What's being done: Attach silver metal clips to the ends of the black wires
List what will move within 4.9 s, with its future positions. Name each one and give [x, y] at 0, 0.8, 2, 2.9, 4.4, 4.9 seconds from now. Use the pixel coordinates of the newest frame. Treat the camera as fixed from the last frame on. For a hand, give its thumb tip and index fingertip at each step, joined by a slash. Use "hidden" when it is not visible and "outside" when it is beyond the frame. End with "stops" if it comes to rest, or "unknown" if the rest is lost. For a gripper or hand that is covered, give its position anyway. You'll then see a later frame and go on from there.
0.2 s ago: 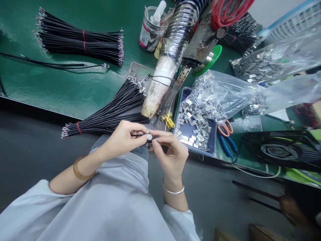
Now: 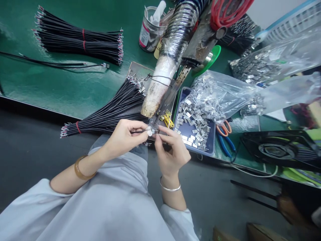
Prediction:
silver metal clip: hidden hidden hidden hidden [177, 135] [151, 128]
left hand: [151, 134]/[152, 138] [151, 131]/[153, 136] [150, 131]/[148, 137] [151, 129]/[152, 135] [145, 130]/[150, 133] [149, 134]/[148, 140]
right hand: [156, 135]/[156, 137] [155, 136]/[155, 139] [178, 139]/[183, 136] [157, 135]/[157, 137] [176, 133]/[179, 140] [153, 133]/[150, 133]

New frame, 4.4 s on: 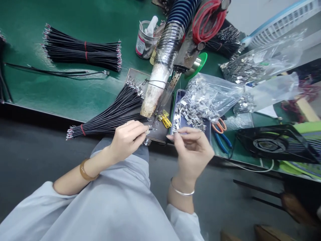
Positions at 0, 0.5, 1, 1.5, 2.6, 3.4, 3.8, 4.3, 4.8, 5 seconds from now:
small bunch of black wires: [142, 134] [138, 134] [142, 137] [138, 131] [138, 127] [139, 126] [140, 128] [140, 126] [141, 127] [141, 129]
silver metal clip: [175, 133] [151, 128] [151, 128] [157, 131] [153, 127] [157, 125] [154, 126] stops
left hand: [145, 130]/[150, 132] [149, 133]/[149, 139] [149, 134]/[151, 139] [151, 135]/[148, 138] [151, 130]/[151, 133] [150, 127]/[152, 131] [151, 130]/[152, 133] [151, 128]/[152, 130] [152, 129]/[153, 131] [151, 130]/[154, 133]
right hand: [174, 131]/[177, 137] [153, 132]/[150, 132] [155, 134]/[150, 134] [162, 139]/[158, 137] [154, 134]/[153, 136] [155, 133]/[153, 139] [155, 130]/[154, 133] [155, 129]/[155, 131] [155, 131]/[155, 136] [157, 130]/[156, 134]

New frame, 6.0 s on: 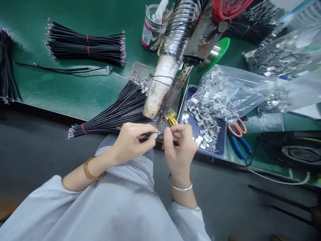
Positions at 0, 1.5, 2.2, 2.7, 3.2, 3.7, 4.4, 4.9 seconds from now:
small bunch of black wires: [146, 135] [141, 129] [141, 129] [141, 130] [141, 132] [140, 141] [141, 136] [138, 131]
silver metal clip: [160, 133] [158, 126] [158, 127] [157, 127] [157, 129] [158, 138] hidden hidden
silver metal clip: hidden hidden hidden hidden hidden hidden [191, 125] [192, 133]
left hand: [153, 134]/[157, 138] [152, 128]/[154, 132] [153, 127]/[156, 131] [153, 129]/[154, 134] [152, 131]/[153, 136] [151, 139]/[153, 145] [149, 133]/[150, 135] [151, 134]/[150, 137]
right hand: [164, 130]/[164, 135] [159, 131]/[159, 136] [159, 130]/[158, 136] [158, 132]/[157, 138] [158, 133]/[157, 139] unknown

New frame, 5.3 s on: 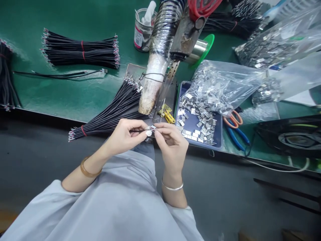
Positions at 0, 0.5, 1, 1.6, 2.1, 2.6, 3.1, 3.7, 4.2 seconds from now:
small bunch of black wires: [137, 131] [138, 131] [138, 127] [137, 125] [138, 123] [138, 123] [138, 124] [140, 125] [137, 131]
silver metal clip: [153, 127] [154, 126] [158, 129] [154, 124] [158, 120] [157, 121] [153, 122] [154, 124] [153, 126]
left hand: [150, 132]/[150, 137] [150, 133]/[150, 137] [149, 132]/[149, 134] [148, 126]/[150, 132] [149, 123]/[153, 128] [150, 124]/[152, 130] [148, 124]/[153, 129] [150, 126]/[154, 132] [149, 128]/[149, 134]
right hand: [155, 131]/[152, 133] [155, 132]/[151, 133] [160, 134]/[159, 135] [156, 132]/[154, 135] [155, 128]/[151, 132] [155, 130]/[153, 136] [154, 126]/[153, 129] [156, 128]/[156, 132] [156, 128]/[155, 131]

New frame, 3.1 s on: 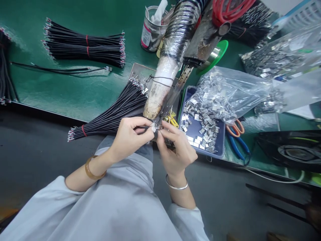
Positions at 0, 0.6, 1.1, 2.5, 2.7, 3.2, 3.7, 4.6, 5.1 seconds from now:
small bunch of black wires: [142, 128] [143, 129] [140, 134] [143, 137] [141, 136] [142, 131] [142, 130] [143, 122] [144, 135]
silver metal clip: [158, 127] [159, 129] [158, 131] [159, 137] [158, 134] [159, 129] [159, 127] hidden hidden
left hand: [152, 129]/[157, 134] [154, 131]/[158, 137] [153, 133]/[153, 138] [152, 136]/[153, 141] [152, 135]/[152, 141] [150, 130]/[155, 134] [151, 126]/[157, 131] [146, 121]/[146, 124] [146, 132]/[152, 135]
right hand: [158, 131]/[157, 134] [160, 133]/[160, 138] [160, 133]/[159, 137] [162, 132]/[164, 137] [163, 135]/[161, 138] [159, 133]/[159, 135] [159, 132]/[159, 137] [198, 119]/[201, 123] [196, 131]/[195, 135]

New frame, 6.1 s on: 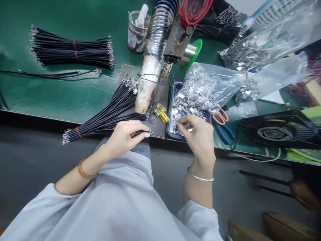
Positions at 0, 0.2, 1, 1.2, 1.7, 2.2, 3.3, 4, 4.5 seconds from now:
small bunch of black wires: [138, 133] [138, 135] [132, 131] [133, 131] [133, 132] [132, 130] [134, 125] stops
silver metal clip: hidden [176, 123] [182, 122] [150, 127] [148, 124] [151, 128] [153, 121] stops
left hand: [147, 132]/[149, 134] [146, 132]/[148, 139] [144, 132]/[143, 127] [145, 133]/[143, 132] [146, 130]/[145, 136] [147, 131]/[144, 132] [145, 124]/[142, 131] [146, 125]/[144, 130] [146, 125]/[146, 131]
right hand: [179, 122]/[180, 127] [176, 123]/[178, 127] [180, 122]/[179, 127] [152, 131]/[150, 133] [149, 130]/[146, 132] [157, 134]/[153, 136] [150, 129]/[149, 132] [150, 131]/[149, 136] [151, 126]/[151, 129]

